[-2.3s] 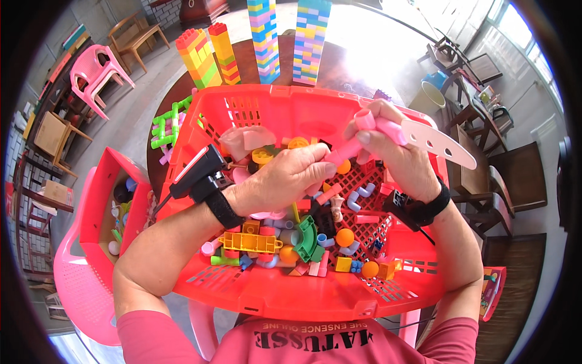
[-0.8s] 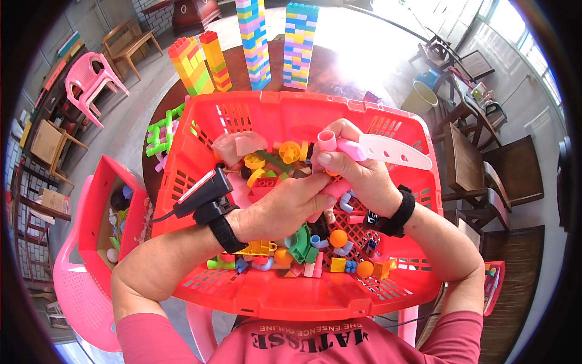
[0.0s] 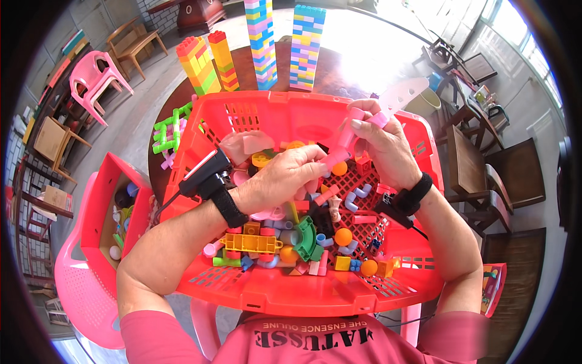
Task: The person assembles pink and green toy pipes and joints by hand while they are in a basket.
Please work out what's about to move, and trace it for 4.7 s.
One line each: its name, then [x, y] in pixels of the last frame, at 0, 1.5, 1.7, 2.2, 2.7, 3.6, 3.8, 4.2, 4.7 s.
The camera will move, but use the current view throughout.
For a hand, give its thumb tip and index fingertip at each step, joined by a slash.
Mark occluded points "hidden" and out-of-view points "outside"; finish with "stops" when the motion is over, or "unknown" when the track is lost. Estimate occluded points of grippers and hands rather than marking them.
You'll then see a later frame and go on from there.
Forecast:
long pink pipe assembly: [333, 159] [309, 171] [312, 168] [289, 167] [276, 144] [250, 104] [258, 101] [265, 101] [293, 139]
toy knife with pink handle: [396, 98] [356, 109] [353, 110] [353, 105] [313, 213] [323, 131] [328, 126] [338, 116] [394, 102]
short salmon-pink pipe: [327, 195] [327, 195] [327, 195] [327, 195] [320, 180] [310, 170] [314, 166] [322, 149] [370, 107]
left hand: [327, 164]/[325, 173] [323, 149]/[320, 168] [323, 150]/[319, 168] [308, 137]/[311, 151] [277, 106]/[297, 117] [227, 79]/[249, 79] [252, 88]/[270, 90] [275, 109]/[284, 102] [302, 135]/[312, 132]
right hand: [356, 123]/[347, 111] [332, 142]/[344, 127] [333, 144]/[345, 131] [337, 143]/[338, 133] [335, 201]/[328, 195] [316, 180]/[312, 175] [318, 177]/[313, 171] [329, 161]/[322, 155] [375, 113]/[359, 101]

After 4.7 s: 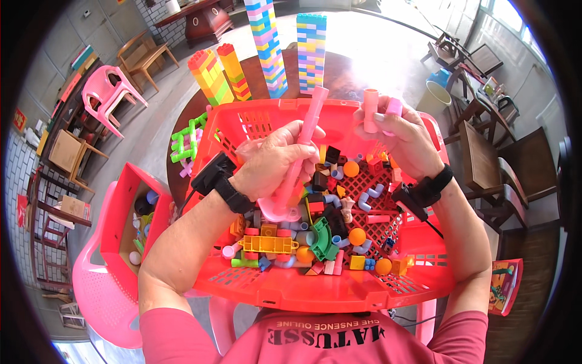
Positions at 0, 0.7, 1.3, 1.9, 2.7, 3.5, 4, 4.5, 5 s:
long pink pipe assembly: [304, 144] [301, 140] [290, 138] [292, 142] [289, 145] [300, 170] [300, 175] [301, 156] [307, 153]
toy knife with pink handle: [395, 102] [344, 116] [355, 184] [360, 188] stops
short salmon-pink pipe: [370, 109] [329, 152] [324, 144] [322, 139] [321, 146] [330, 152] hidden hidden hidden
short pink pipe: [377, 218] [377, 218] [372, 182] [361, 131] [342, 153] [345, 162] hidden hidden hidden
left hand: [311, 139]/[321, 136] [322, 143]/[324, 135] [312, 131]/[310, 132] [313, 132]/[315, 130] [310, 133]/[313, 135] [317, 139]/[326, 144] [330, 161]/[328, 163] [305, 162]/[304, 149] [309, 160]/[311, 150]
right hand: [378, 114]/[364, 104] [345, 156]/[335, 147] [372, 216]/[375, 214] [374, 141]/[373, 131] [350, 153]/[350, 147] [344, 147]/[347, 135] [337, 183]/[332, 172] [341, 278]/[345, 270] [336, 276]/[341, 267]

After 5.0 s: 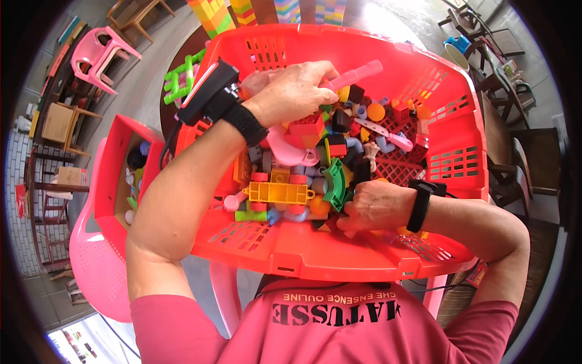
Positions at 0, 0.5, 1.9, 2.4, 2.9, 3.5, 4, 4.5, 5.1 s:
long pink pipe assembly: [329, 86] [317, 81] [373, 98] [383, 123] [388, 140] [367, 114] [344, 87] [309, 70] [310, 79]
short salmon-pink pipe: [349, 227] [354, 214] [423, 90] [457, 66] [442, 84] [398, 77] [397, 80] [384, 88] [339, 192]
left hand: [332, 95]/[333, 84] [336, 59]/[339, 59] [384, 109]/[359, 117] [392, 134]/[367, 128] [397, 155]/[377, 144] [375, 126]/[361, 110] [354, 93]/[337, 89] [306, 6]/[335, 27] [336, 46]/[341, 44]
right hand: [353, 232]/[358, 222] [364, 212]/[366, 203] [392, 100]/[393, 83] [421, 60]/[414, 45] [409, 93]/[405, 83] [382, 85]/[379, 69] [398, 91]/[398, 79] [381, 109]/[384, 93] [349, 184]/[335, 179]

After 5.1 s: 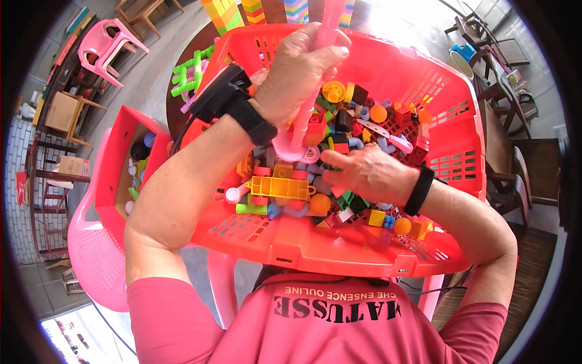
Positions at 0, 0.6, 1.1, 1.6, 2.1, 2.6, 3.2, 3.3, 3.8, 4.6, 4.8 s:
long pink pipe assembly: [316, 77] [331, 88] [328, 90] [318, 81] [305, 57] [299, 57] [294, 54] [293, 54] [295, 61] [304, 59] [330, 61]
short salmon-pink pipe: [339, 189] [364, 140] [348, 186] [347, 179] [338, 169] [372, 123] [316, 98] [317, 107] [339, 86] [379, 49] [434, 50]
short pink pipe: hidden hidden hidden hidden hidden hidden hidden hidden hidden [365, 67] [398, 54]
left hand: [342, 47]/[347, 45] [352, 93]/[350, 92] [348, 95]/[344, 94] [344, 69]/[338, 75] [325, 40]/[325, 51] [328, 44]/[322, 53] [316, 20]/[319, 25] [316, 21]/[319, 25] [321, 34]/[320, 39] [329, 32]/[334, 47] [348, 60]/[341, 71]
right hand: [349, 182]/[336, 177] [369, 140]/[366, 137] [357, 185]/[339, 177] [357, 176]/[344, 172] [346, 162]/[318, 153] [377, 125]/[369, 118] [320, 107]/[318, 102] [318, 112]/[315, 108] [328, 120]/[321, 115] [367, 65]/[360, 53] [407, 54]/[409, 49]

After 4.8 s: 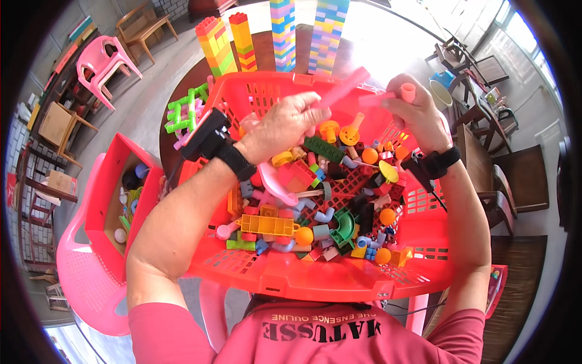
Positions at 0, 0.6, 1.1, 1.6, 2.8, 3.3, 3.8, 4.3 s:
long pink pipe assembly: [314, 109] [328, 119] [332, 137] [337, 137] [279, 116] [284, 112] [297, 153] [332, 142]
short salmon-pink pipe: [408, 93] [422, 93] [403, 112] [393, 118] hidden [358, 164] [432, 97] [427, 100]
short pink pipe: [376, 99] [390, 96] [383, 119] [374, 121] hidden hidden hidden hidden
short pink pipe: hidden hidden hidden hidden hidden hidden [399, 100] [410, 93]
left hand: [330, 109]/[324, 118] [335, 124]/[325, 133] [342, 144]/[330, 143] [352, 143]/[331, 144] [310, 76]/[308, 67] [326, 76]/[325, 84] [340, 111]/[347, 118] [346, 130]/[351, 140]
right hand: [384, 99]/[386, 94] [396, 102]/[391, 97] [380, 126]/[383, 125] [364, 131]/[369, 124] [322, 165]/[317, 160] [357, 172]/[359, 161] [402, 102]/[392, 84] [396, 108]/[394, 90]

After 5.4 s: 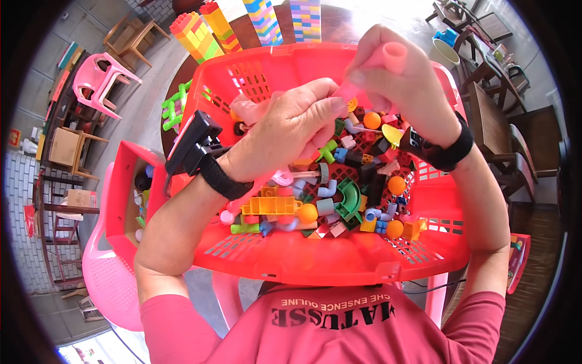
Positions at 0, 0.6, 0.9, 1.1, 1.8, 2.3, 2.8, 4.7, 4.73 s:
long pink pipe assembly: [305, 138] [408, 127] [402, 132] [400, 134] [389, 144] [376, 164] [382, 162] [356, 164] [354, 164]
short salmon-pink pipe: [394, 58] [415, 44] [423, 39] [414, 41] [391, 54] [348, 106] [350, 100] [357, 86] [357, 86]
short pink pipe: [368, 66] [410, 27] [396, 34] [389, 38] [374, 54] hidden hidden hidden hidden
pink toy cutting board: [281, 177] [281, 177] [342, 174] [367, 181] stops
light pink pipe joint: hidden hidden [264, 177] [264, 177] [274, 181] [311, 110] [324, 107] [335, 89] [334, 87]
translucent plastic wrapper: [248, 108] [248, 108] [248, 108] [248, 108] [248, 108] [255, 110] [262, 112] [315, 92] [316, 94]
left hand: [344, 96]/[346, 117] [273, 141]/[252, 132] [309, 112]/[318, 119] [280, 154]/[280, 155] [278, 177]/[277, 165] [316, 95]/[306, 91] [261, 124]/[277, 97] [287, 106]/[301, 79] [284, 106]/[297, 79]
right hand: [357, 78]/[358, 62] [409, 30]/[398, 32] [398, 40]/[388, 41] [390, 44]/[381, 45] [376, 65]/[376, 53] [326, 119]/[331, 89] [333, 113]/[332, 92] [343, 101]/[343, 82] [342, 100]/[343, 81]

